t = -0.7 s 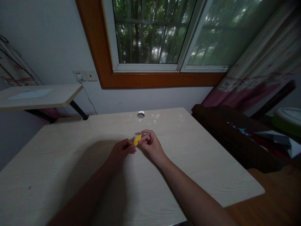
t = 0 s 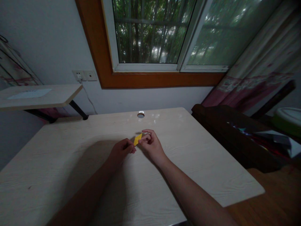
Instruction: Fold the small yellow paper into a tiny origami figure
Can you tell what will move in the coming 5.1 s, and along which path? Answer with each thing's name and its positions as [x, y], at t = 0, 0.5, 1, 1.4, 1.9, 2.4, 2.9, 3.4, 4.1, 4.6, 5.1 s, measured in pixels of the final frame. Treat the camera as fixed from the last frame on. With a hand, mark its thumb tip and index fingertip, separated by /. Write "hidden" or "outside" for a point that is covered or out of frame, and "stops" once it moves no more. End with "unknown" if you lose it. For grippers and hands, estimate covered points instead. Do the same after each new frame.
right hand: [140, 141]/[143, 132] [142, 139]/[145, 131] [138, 142]/[141, 133] [138, 143]/[140, 133] [139, 144]/[140, 134] [140, 143]/[141, 133] [140, 141]/[141, 132] [138, 143]/[140, 133] [141, 140]/[144, 130] [139, 141]/[143, 133] [137, 145]/[139, 138]

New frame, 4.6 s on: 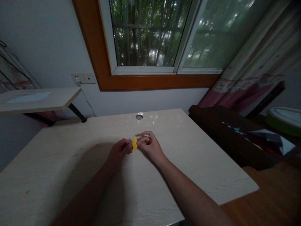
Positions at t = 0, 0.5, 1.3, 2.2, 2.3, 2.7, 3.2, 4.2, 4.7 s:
left hand: [132, 144]/[133, 148] [132, 144]/[132, 147] [132, 147]/[132, 140] [131, 143]/[129, 143] [131, 143]/[130, 143] [131, 144]/[130, 144] [133, 148]/[132, 144] [132, 146]/[132, 146] [132, 146]/[132, 147]
right hand: [138, 143]/[142, 134] [136, 146]/[138, 140] [138, 144]/[136, 143] stops

